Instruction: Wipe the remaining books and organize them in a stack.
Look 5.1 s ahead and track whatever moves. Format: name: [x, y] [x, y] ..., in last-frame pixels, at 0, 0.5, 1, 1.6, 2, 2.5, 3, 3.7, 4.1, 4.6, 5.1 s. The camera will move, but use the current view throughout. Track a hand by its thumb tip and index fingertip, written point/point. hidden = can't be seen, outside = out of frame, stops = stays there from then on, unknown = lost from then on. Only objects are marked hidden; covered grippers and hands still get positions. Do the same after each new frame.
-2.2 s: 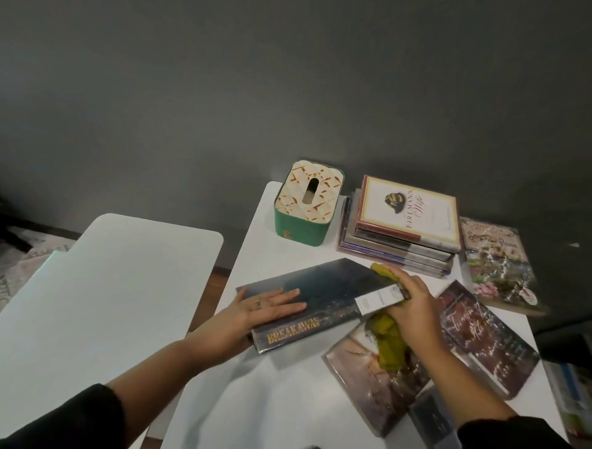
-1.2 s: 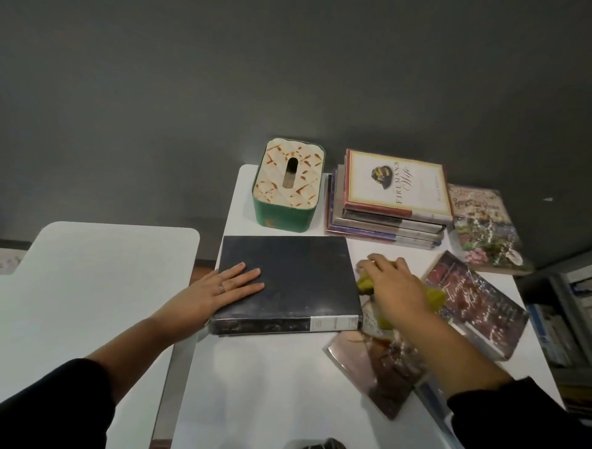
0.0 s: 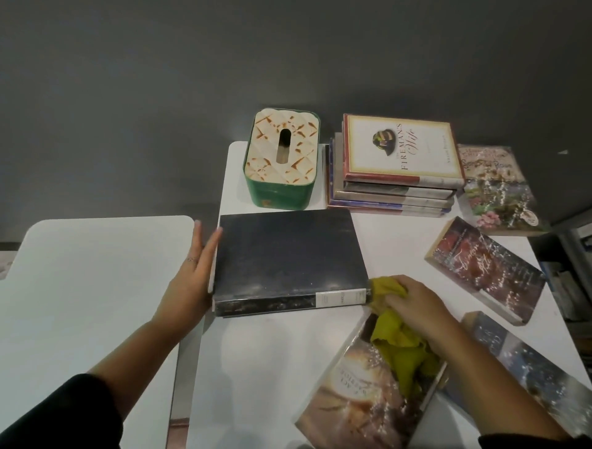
black hardcover book: [290, 260] [302, 260] [304, 255] [309, 255] [302, 258] [299, 268] [293, 275] [297, 287] stops
yellow-green cloth: [398, 333] [401, 293] [381, 282] [296, 284] [358, 272] [366, 270] [404, 259] [443, 219] [445, 218] [448, 214] [474, 220]
stack of books topped by The Fireman's Wife: [398, 162] [398, 162] [398, 162] [398, 162] [398, 162] [398, 162] [398, 162] [397, 160] [403, 159] [406, 153] [426, 151]
left hand: [226, 287]/[219, 228] [236, 274]/[230, 244] [248, 262]/[239, 257] [236, 257]/[235, 264] [238, 257]/[234, 273] [244, 277]/[239, 296] [273, 241]/[259, 225] [333, 149]/[340, 178] [346, 150]/[362, 161] [355, 144]/[362, 160] [361, 156]/[367, 171]
right hand: [382, 293]/[377, 284] [388, 267]/[387, 246] [366, 267]/[369, 241] [271, 279]/[254, 256] [344, 239]/[358, 212] [353, 245]/[362, 216] [411, 227]/[423, 209] [447, 174]/[440, 179] [446, 160]/[430, 173] [444, 159]/[430, 170] [466, 170]/[462, 163]

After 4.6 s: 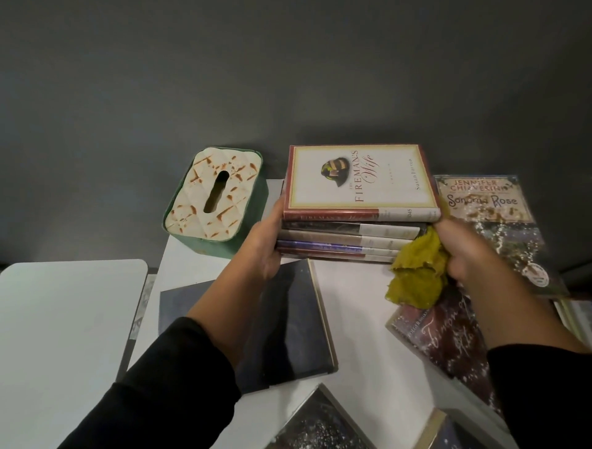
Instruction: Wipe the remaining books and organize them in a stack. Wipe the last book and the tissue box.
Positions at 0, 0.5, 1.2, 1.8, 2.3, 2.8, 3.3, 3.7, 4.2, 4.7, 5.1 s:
black hardcover book: [273, 326] [273, 326] [273, 326] [273, 326] [272, 338] [274, 339] [313, 313] [344, 283] [340, 259] [340, 255] [346, 256]
yellow-green cloth: [421, 268] [438, 289] [339, 401] [320, 391] [330, 386] [341, 398] [386, 328] [422, 291] [428, 293] [428, 297] [417, 298]
stack of books topped by The Fireman's Wife: [359, 196] [363, 204] [222, 340] [216, 335] [221, 332] [220, 340] [281, 285] [337, 232] [357, 199] stops
left hand: [290, 190]/[308, 204] [274, 215]/[294, 227] [103, 386]/[169, 385] [118, 375]/[157, 379] [116, 376]/[144, 361] [102, 387]/[167, 371] [215, 348]/[230, 327] [294, 269]/[282, 267] [293, 208]/[293, 225] [281, 252]/[280, 236] [291, 258]/[278, 244]
right hand: [412, 200]/[400, 211] [427, 223]/[421, 213] [316, 324]/[311, 302] [301, 330]/[296, 312] [304, 330]/[314, 308] [323, 341]/[329, 334] [367, 250]/[370, 255] [410, 212]/[415, 223] [427, 225]/[422, 233] [428, 250]/[424, 253] [407, 261]/[441, 232]

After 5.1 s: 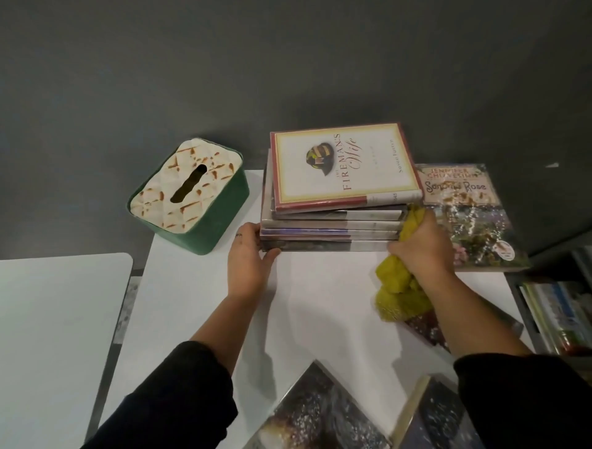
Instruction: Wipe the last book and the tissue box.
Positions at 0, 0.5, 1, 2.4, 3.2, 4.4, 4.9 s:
black hardcover book: [331, 245] [313, 243] [337, 242] [284, 242] [327, 242] stops
yellow-green cloth: [400, 276] [361, 254] [266, 263] [340, 241] [392, 250] [432, 288] [461, 355]
green tissue box with patterned lid: [190, 194] [190, 194] [190, 194] [190, 194] [190, 194] [207, 190] [206, 194]
left hand: [280, 243]/[267, 229] [262, 241]/[261, 227] [251, 235]/[264, 227] [247, 227]/[267, 228] [280, 194]/[272, 166] [182, 215]/[158, 198] [214, 282]/[188, 253]
right hand: [389, 242]/[419, 214] [368, 242]/[408, 239] [271, 244]/[300, 244] [356, 225]/[382, 220] [390, 202]/[405, 190] [506, 241]/[470, 225] [515, 326]/[493, 299]

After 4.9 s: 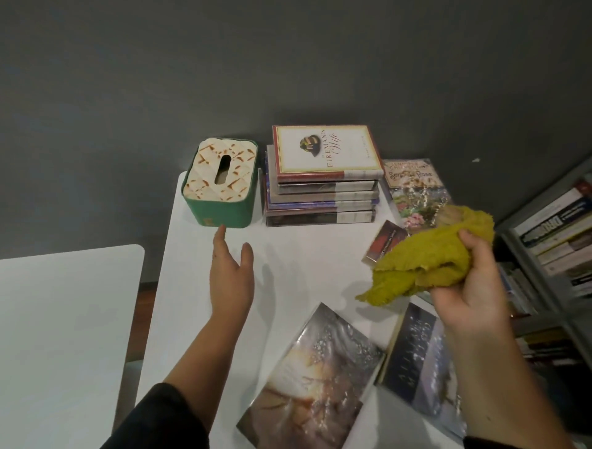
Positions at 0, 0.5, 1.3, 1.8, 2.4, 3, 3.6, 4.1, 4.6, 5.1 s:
yellow-green cloth: [428, 258] [429, 372] [378, 388] [384, 404] [460, 334] [502, 300] [468, 287] [463, 304] [438, 330] [437, 339]
brown book with sunset cover: [312, 384] [312, 384] [301, 363] [283, 361] [321, 240] [361, 223] [349, 188] [341, 192] [335, 199] [339, 202]
left hand: [244, 239]/[220, 221] [272, 348]/[255, 320] [279, 432]/[273, 431] [234, 431]/[240, 403] [248, 240]/[269, 235] [258, 149]/[318, 178] [382, 185]/[422, 161] [354, 185]/[421, 176] [331, 198]/[404, 190] [333, 199]/[409, 195]
right hand: [456, 228]/[443, 219] [424, 336]/[414, 308] [355, 354]/[374, 328] [361, 371]/[365, 346] [480, 279]/[468, 263] [493, 246]/[479, 226] [483, 227]/[480, 209] [431, 265]/[436, 236] [404, 301]/[402, 269] [408, 307]/[394, 273]

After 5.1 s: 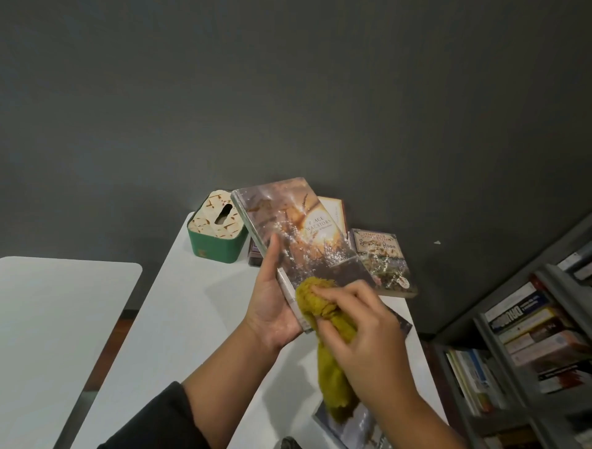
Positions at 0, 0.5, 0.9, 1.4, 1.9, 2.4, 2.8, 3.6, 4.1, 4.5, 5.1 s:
yellow-green cloth: [330, 338] [325, 334] [356, 304] [362, 303] [366, 292] [353, 300] [331, 333] [369, 310] [352, 305] [341, 345] [354, 305]
brown book with sunset cover: [301, 248] [302, 249] [301, 251] [308, 260] [319, 266] [325, 266] [318, 264] [321, 267] [324, 271] [329, 270] [335, 278]
left hand: [282, 238]/[334, 244] [289, 236]/[338, 245] [279, 236]/[333, 244] [287, 244]/[340, 255] [299, 245]/[350, 260] [305, 244]/[357, 261] [293, 242]/[345, 260] [295, 245]/[348, 262] [294, 247]/[350, 263] [334, 269]/[358, 276] [338, 329]/[352, 294]
right hand: [317, 315]/[309, 288] [312, 313]/[307, 288] [345, 286]/[346, 266] [354, 273]/[355, 255] [359, 262]/[361, 248] [345, 270]/[345, 255] [319, 305]/[319, 281] [362, 275]/[366, 268] [342, 274]/[342, 257] [325, 301]/[323, 280] [344, 281]/[336, 257]

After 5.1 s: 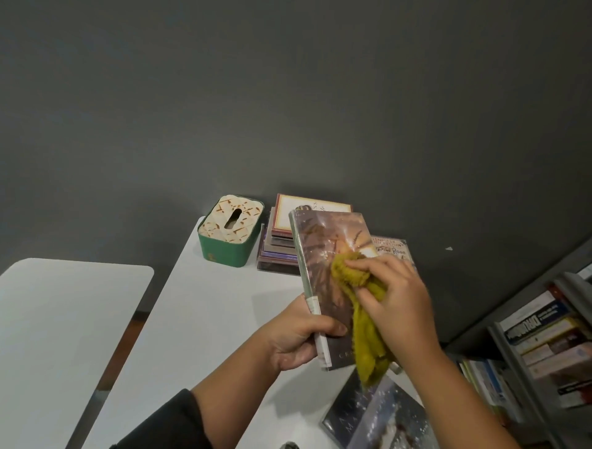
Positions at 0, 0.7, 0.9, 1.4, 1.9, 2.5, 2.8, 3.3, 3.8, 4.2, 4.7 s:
yellow-green cloth: [362, 313] [381, 313] [351, 319] [351, 317] [347, 323] [346, 320] [373, 309] [398, 296] [378, 303] [348, 306] [341, 305]
brown book with sunset cover: [342, 285] [346, 286] [347, 284] [357, 290] [349, 293] [351, 293] [346, 295] [359, 307] [359, 314] [361, 320] [356, 317]
left hand: [345, 337]/[360, 301] [343, 336]/[357, 305] [343, 335]/[360, 301] [348, 332]/[361, 306] [343, 334]/[353, 300] [345, 330]/[354, 291] [335, 334]/[344, 293] [347, 344]/[356, 302] [344, 345]/[353, 292] [342, 355]/[354, 299] [339, 356]/[350, 295]
right hand: [352, 288]/[344, 264] [373, 275]/[374, 256] [341, 301]/[337, 277] [342, 304]/[336, 280] [336, 309]/[335, 286] [329, 305]/[324, 282] [368, 263]/[368, 247] [394, 244]/[397, 238] [374, 255]/[375, 236] [330, 285]/[332, 263] [329, 292]/[338, 277]

